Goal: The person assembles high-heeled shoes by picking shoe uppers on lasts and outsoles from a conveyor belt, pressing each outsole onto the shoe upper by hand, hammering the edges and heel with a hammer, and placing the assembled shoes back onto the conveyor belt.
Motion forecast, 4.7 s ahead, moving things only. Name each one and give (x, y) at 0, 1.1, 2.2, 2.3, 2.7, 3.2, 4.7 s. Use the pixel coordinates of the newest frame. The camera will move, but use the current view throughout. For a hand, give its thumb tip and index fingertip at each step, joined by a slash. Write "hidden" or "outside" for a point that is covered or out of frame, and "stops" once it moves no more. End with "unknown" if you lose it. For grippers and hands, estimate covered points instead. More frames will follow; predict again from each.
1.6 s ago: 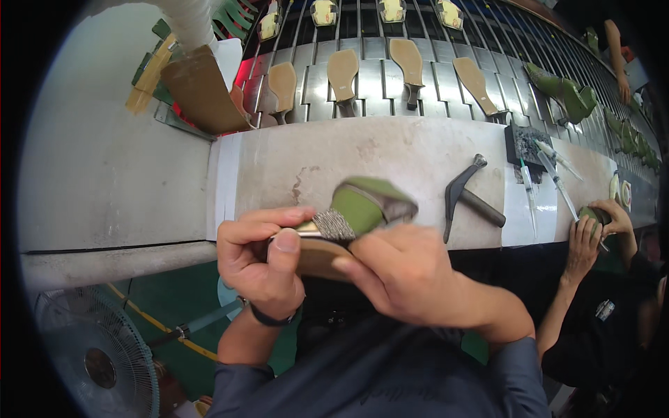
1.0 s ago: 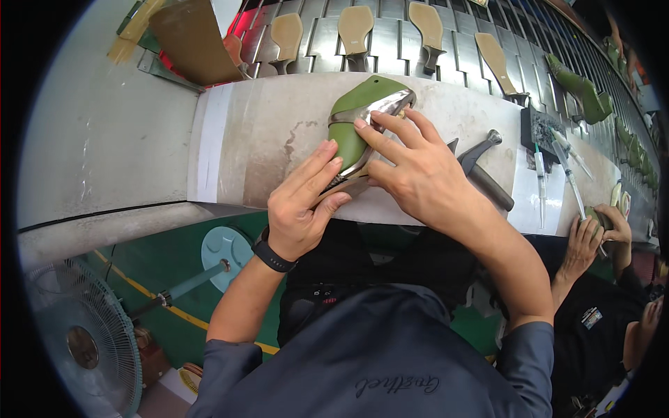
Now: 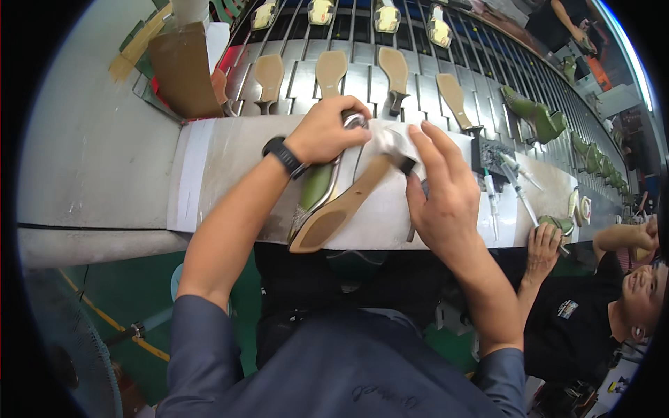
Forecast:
metallic shoe upper on green last: (322, 178) (299, 202) (320, 199) (322, 197) (323, 200) (321, 202) (311, 181)
tan outsole with metallic heel: (350, 199) (315, 209) (346, 199) (348, 199) (348, 204) (346, 207) (323, 197)
left hand: (366, 135)/(363, 118) (287, 150)/(332, 172) (348, 105)/(354, 137) (351, 105)/(350, 134) (352, 119)/(346, 131) (350, 120)/(345, 131) (307, 224)/(293, 178)
right hand: (412, 171)/(412, 134) (326, 205)/(302, 220) (343, 153)/(374, 171) (341, 149)/(372, 164) (337, 163)/(346, 159) (336, 170)/(343, 156) (326, 206)/(320, 157)

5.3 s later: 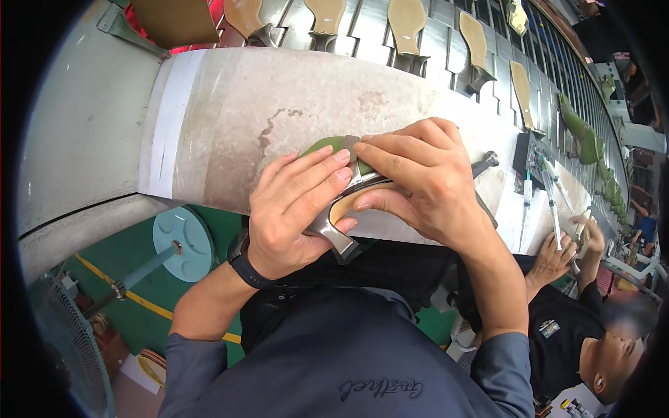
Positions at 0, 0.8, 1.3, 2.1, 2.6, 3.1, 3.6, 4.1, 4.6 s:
metallic shoe upper on green last: (345, 155) (367, 153) (381, 145) (406, 172) (408, 170) (412, 172) (412, 173) (379, 170) (382, 172)
tan outsole with metallic heel: (355, 196) (380, 186) (382, 176) (422, 172) (424, 165) (424, 172) (425, 175) (385, 199) (383, 201)
dark cobbler's hammer: (479, 183) (479, 183) (479, 183) (495, 220) (510, 208) (523, 143) (472, 245) (440, 267) (391, 286)
left hand: (355, 215)/(348, 166) (370, 231)/(360, 149) (374, 178)/(378, 111) (402, 189)/(441, 124) (399, 190)/(443, 125) (400, 194)/(435, 125) (401, 193)/(438, 121) (370, 182)/(384, 130) (367, 178)/(375, 138)
right hand: (362, 202)/(365, 148) (394, 185)/(394, 116) (393, 166)/(408, 103) (457, 193)/(457, 169) (458, 196)/(462, 170) (486, 124)/(477, 114) (424, 225)/(439, 199) (405, 228)/(424, 209) (362, 257)/(368, 232)

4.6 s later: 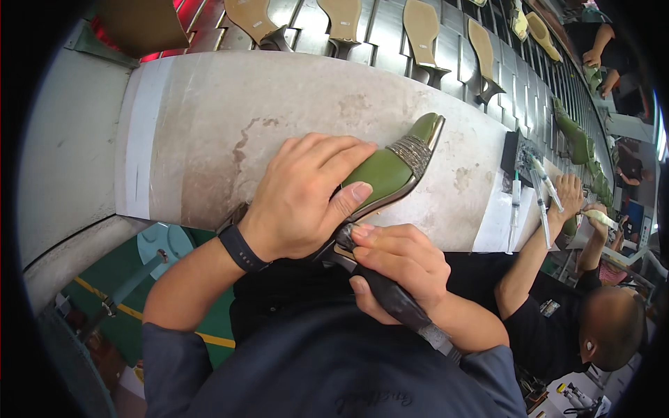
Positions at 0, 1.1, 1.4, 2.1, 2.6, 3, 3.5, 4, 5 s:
metallic shoe upper on green last: (374, 178) (440, 229) (398, 235) (335, 194) (334, 201) (340, 201) (340, 203) (339, 198) (337, 198)
tan outsole with metallic heel: (376, 208) (474, 231) (459, 278) (368, 205) (370, 208) (376, 207) (381, 214) (383, 207) (381, 214)
dark cobbler's hammer: (392, 296) (513, 363) (562, 336) (421, 281) (452, 271) (448, 302) (422, 346) (450, 290) (457, 183)
left hand: (359, 185)/(367, 143) (489, 258)/(546, 189) (474, 271)/(545, 242) (376, 264)/(370, 257) (374, 265)/(369, 262) (366, 261)/(369, 256) (370, 262)/(372, 253) (370, 261)/(373, 258) (370, 264)/(371, 259)
right hand: (357, 266)/(364, 241) (482, 369)/(517, 351) (535, 344)/(563, 322) (414, 265)/(404, 253) (426, 269)/(419, 250) (410, 305)/(412, 285) (384, 351)/(386, 332) (420, 290)/(422, 268) (409, 187)/(405, 182)

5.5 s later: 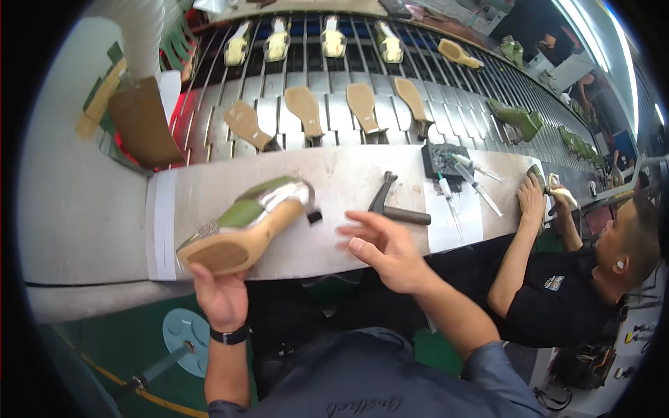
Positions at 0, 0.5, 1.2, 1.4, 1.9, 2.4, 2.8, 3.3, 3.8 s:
metallic shoe upper on green last: (243, 213) (392, 111) (467, 92) stops
tan outsole with metallic heel: (256, 236) (373, 131) (458, 101) (458, 101) (458, 101) (458, 101) (458, 101) (458, 101) hidden
tan outsole with metallic heel: (364, 109) (364, 109) (364, 109) (366, 98) (340, 19) (337, 25) (262, 230) (295, 165) (267, 167)
metallic shoe upper on green last: (333, 39) (333, 39) (333, 39) (333, 39) (333, 39) (334, 42) (239, 235) (189, 236) (195, 235)
left hand: (192, 269)/(208, 237) (260, 238)/(250, 223) (258, 244)/(252, 233) (260, 242)/(254, 232) (260, 247)/(250, 236) (253, 248)/(248, 236) (250, 237)/(223, 214) (175, 229)/(181, 215) (194, 237)/(197, 227)
right hand: (355, 236)/(346, 215) (422, 116)/(408, 115) (370, 115)/(384, 96) (369, 113)/(377, 97) (343, 32)/(358, 22) (330, 48)/(353, 36) (269, 221)/(261, 226) (307, 164)/(322, 141) (301, 173)/(288, 187)

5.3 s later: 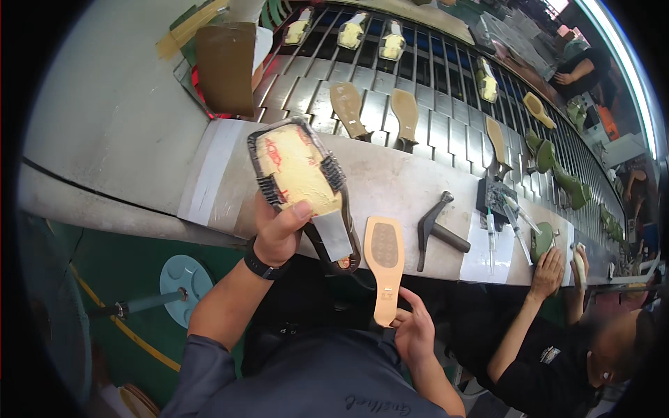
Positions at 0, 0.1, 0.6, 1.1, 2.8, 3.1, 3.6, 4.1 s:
tan outsole with metallic heel: (385, 270) (384, 272) (373, 275) (362, 263) (345, 268) (342, 267) (339, 268) (379, 208)
metallic shoe upper on green last: (306, 190) (333, 194) (357, 205) (354, 212) (340, 223) (338, 225) (333, 224) (331, 210)
left hand: (300, 199)/(307, 167) (322, 200)/(332, 169) (366, 199)/(374, 154) (350, 266)/(378, 191) (344, 263)/(358, 204) (340, 264)/(356, 205) (318, 226)/(358, 206) (331, 108)/(385, 124)
right hand: (408, 309)/(396, 291) (389, 288)/(380, 278) (374, 290)/(359, 281) (372, 275)/(349, 279) (354, 287)/(334, 286) (351, 287)/(332, 287) (348, 286)/(328, 285) (399, 200)/(367, 205)

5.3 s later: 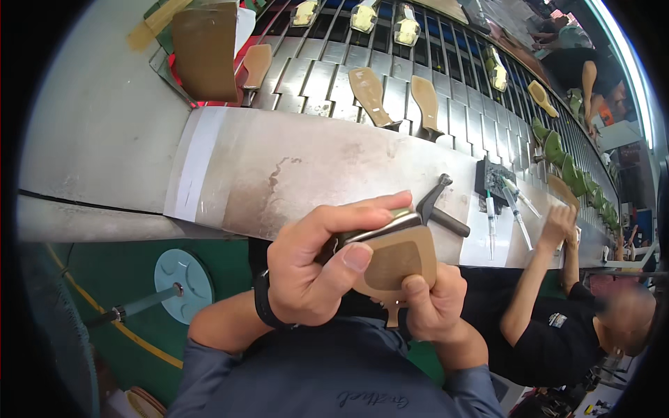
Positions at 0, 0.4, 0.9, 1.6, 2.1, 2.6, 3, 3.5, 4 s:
tan outsole with metallic heel: (395, 266) (361, 286) (310, 277) (267, 253) (279, 257) (392, 212) (317, 243) (304, 240) (297, 235)
metallic shoe upper on green last: (374, 230) (336, 247) (328, 240) (294, 224) (303, 225) (373, 231) (298, 227) (289, 221) (282, 216)
left hand: (361, 251)/(380, 209) (343, 260)/(327, 243) (313, 238)/(295, 227) (216, 190)/(220, 189) (240, 196)/(235, 190) (272, 176)/(320, 178) (280, 158)/(317, 170) (249, 161)/(320, 168) (250, 164)/(316, 173)
right hand: (402, 273)/(386, 272) (358, 298)/(371, 303) (315, 298)/(342, 299) (302, 261)/(323, 268) (316, 263)/(339, 251) (464, 203)/(446, 193) (353, 248)/(362, 208) (317, 218)/(310, 199) (309, 211)/(301, 192)

